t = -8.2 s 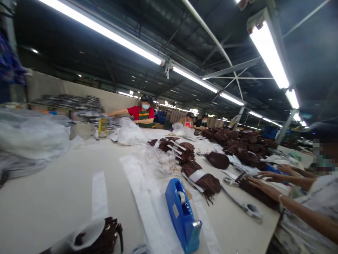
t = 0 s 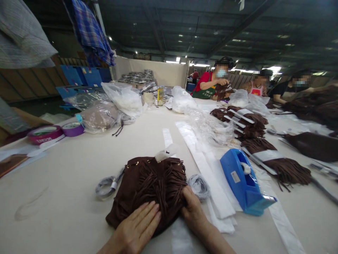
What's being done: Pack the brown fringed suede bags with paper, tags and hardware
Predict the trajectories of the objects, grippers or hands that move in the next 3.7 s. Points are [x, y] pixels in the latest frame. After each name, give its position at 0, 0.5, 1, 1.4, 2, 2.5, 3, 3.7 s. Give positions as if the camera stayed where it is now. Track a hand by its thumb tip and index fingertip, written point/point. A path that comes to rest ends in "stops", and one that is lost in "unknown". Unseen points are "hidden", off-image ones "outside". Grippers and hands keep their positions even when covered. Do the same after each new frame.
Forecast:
left hand: [147, 229]/[161, 216] [147, 225]/[156, 214] [152, 214]/[157, 200] [142, 177]/[139, 165] [136, 169]/[127, 160] [149, 194]/[154, 179] stops
right hand: [184, 204]/[178, 200] [159, 218]/[153, 205] [162, 213]/[154, 201] [162, 210]/[155, 196] [163, 211]/[156, 196] [186, 198]/[181, 192] [179, 178]/[179, 169] [170, 200]/[168, 188]

